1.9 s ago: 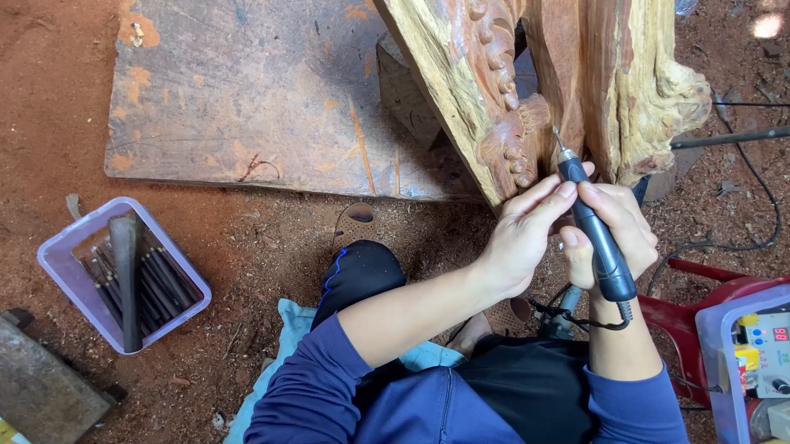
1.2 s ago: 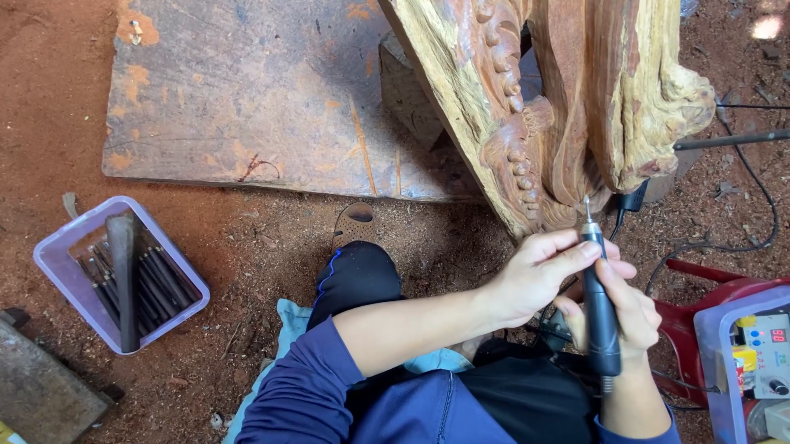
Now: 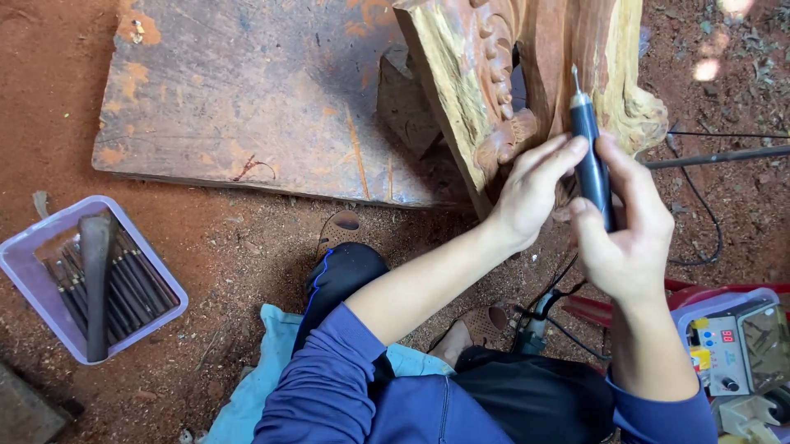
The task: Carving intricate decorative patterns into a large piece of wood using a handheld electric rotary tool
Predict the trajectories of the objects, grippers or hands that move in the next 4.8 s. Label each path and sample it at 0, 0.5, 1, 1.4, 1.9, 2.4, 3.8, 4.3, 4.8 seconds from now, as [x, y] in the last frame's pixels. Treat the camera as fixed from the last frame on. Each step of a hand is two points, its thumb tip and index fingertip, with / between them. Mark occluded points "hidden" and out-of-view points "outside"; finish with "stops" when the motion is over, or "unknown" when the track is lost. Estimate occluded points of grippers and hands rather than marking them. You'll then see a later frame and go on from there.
black handheld rotary carving tool: [590, 160] [579, 141] [582, 154] [582, 151] [581, 163] [579, 154] [573, 187] [576, 177] [569, 198]
left hand: [581, 141]/[603, 133] [572, 121]/[590, 113] [575, 133]/[594, 137] [577, 132]/[594, 142] [575, 142]/[593, 145] [574, 136]/[589, 146] [570, 170]/[583, 180] [572, 158]/[585, 172] [569, 180]/[580, 191]
right hand: [585, 202]/[603, 143] [576, 180]/[590, 120] [579, 192]/[592, 135] [580, 189]/[596, 134] [578, 197]/[594, 145] [577, 191]/[591, 139] [571, 220]/[585, 174] [574, 210]/[589, 163] [569, 224]/[583, 181]

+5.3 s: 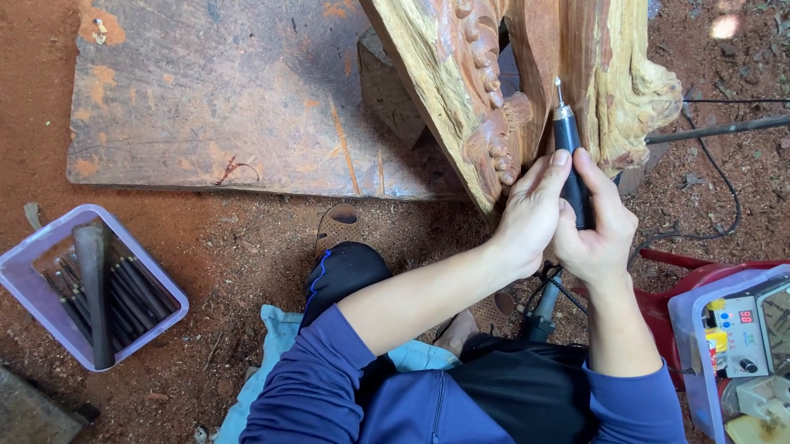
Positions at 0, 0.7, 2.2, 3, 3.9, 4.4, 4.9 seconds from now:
right hand: [566, 192]/[584, 150] [563, 205]/[584, 168] [560, 201]/[580, 163] [558, 197]/[577, 160] [556, 196]/[576, 160] [557, 194]/[576, 156] [559, 202]/[577, 165]

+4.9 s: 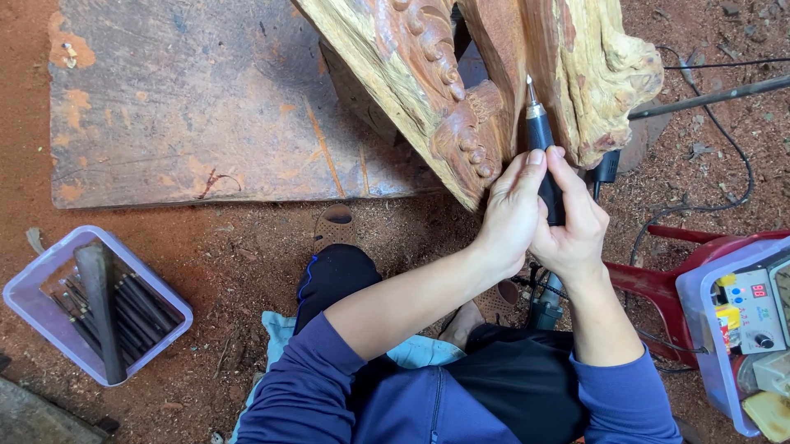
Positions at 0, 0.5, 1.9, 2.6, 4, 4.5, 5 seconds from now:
black handheld rotary carving tool: [544, 164] [548, 170] [543, 167] [542, 176] [516, 196] stops
left hand: [539, 150]/[559, 148] [543, 157]/[561, 158] [539, 154]/[554, 166] [538, 162]/[556, 185] [515, 193]/[531, 195] stops
right hand: [537, 192]/[553, 153] [541, 196]/[557, 159] [536, 194]/[549, 157] [539, 202]/[548, 166] [517, 226]/[520, 181] stops

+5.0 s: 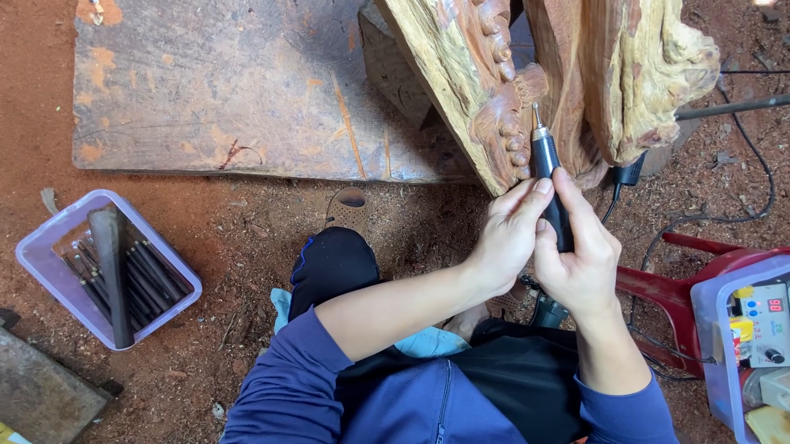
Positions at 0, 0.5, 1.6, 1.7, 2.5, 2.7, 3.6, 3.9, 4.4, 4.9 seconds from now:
black handheld rotary carving tool: [551, 187] [568, 205] [554, 190] [565, 202] [555, 283] [554, 283] [565, 310] [581, 297] [550, 266] [537, 250]
left hand: [548, 183]/[564, 186] [567, 203]/[578, 213] [557, 169]/[570, 184] [562, 182]/[575, 200] [554, 253]/[564, 251] [551, 254]/[561, 249] [561, 261]/[575, 268] [561, 242]/[592, 249] [539, 210]/[553, 196] [535, 182]/[544, 198]
right hand: [548, 218]/[559, 172] [564, 233]/[583, 190] [554, 222]/[567, 168] [561, 232]/[580, 182] [550, 309]/[564, 257] [550, 310]/[561, 258] [536, 338]/[566, 297] [566, 322]/[588, 282] [524, 285]/[539, 247] [510, 264]/[524, 228]

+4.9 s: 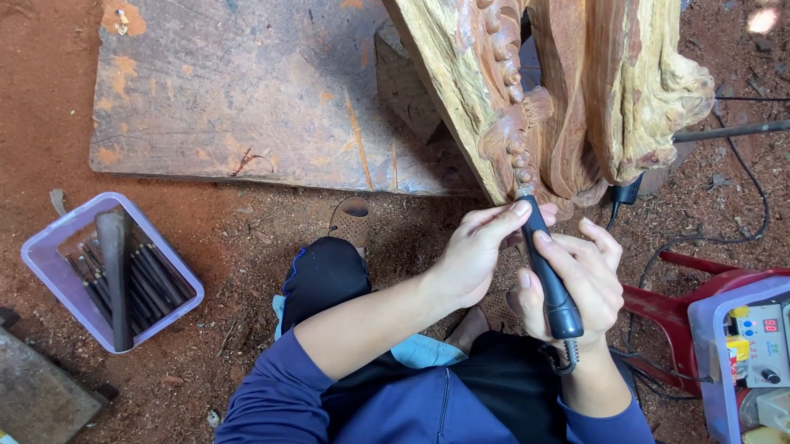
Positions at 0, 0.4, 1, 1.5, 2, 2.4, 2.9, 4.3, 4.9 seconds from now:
black handheld rotary carving tool: [544, 261] [547, 264] [605, 276] [545, 273] [573, 228] [567, 226] [565, 228] [562, 225] [558, 223]
left hand: [543, 197]/[551, 212] [546, 204]/[557, 216] [570, 231]/[587, 225] [559, 227]/[582, 237] [578, 201]/[595, 205] [555, 204]/[569, 197] [558, 205]/[572, 192] [555, 203]/[566, 192] [552, 202]/[564, 187]
right hand: [518, 275]/[532, 240] [523, 276]/[535, 243] [597, 294]/[611, 245] [548, 300]/[540, 263] [566, 251]/[575, 204] [570, 250]/[574, 206] [567, 253]/[573, 208] [565, 250]/[574, 204] [560, 248]/[569, 205]

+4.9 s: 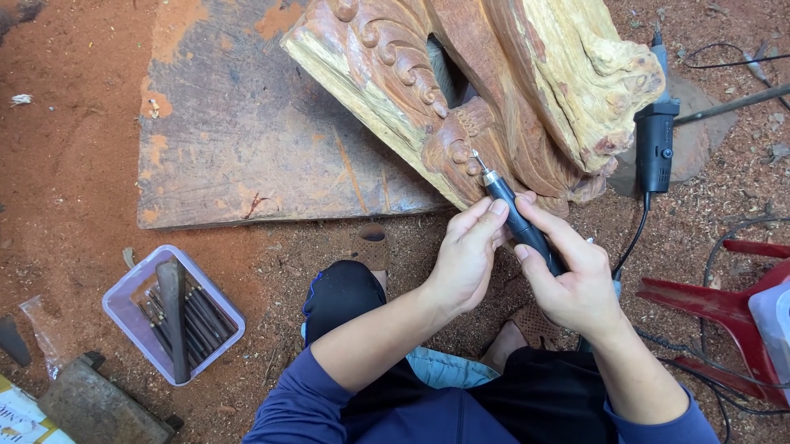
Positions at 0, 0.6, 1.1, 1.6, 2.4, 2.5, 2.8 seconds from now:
black handheld rotary carving tool: [518, 220] [517, 224] [516, 225] [557, 302] [720, 296] [717, 293] [716, 282]
left hand: [509, 199]/[524, 184] [510, 202]/[524, 188] [506, 204]/[522, 190] [552, 292]/[565, 290] [486, 416]/[474, 406] [486, 412]/[476, 402] [483, 403]/[471, 406]
right hand: [524, 244]/[520, 200] [524, 248]/[520, 205] [520, 249]/[519, 205] [548, 327]/[572, 281] [683, 306]/[676, 300] [682, 303]/[678, 301] [680, 294]/[680, 293]

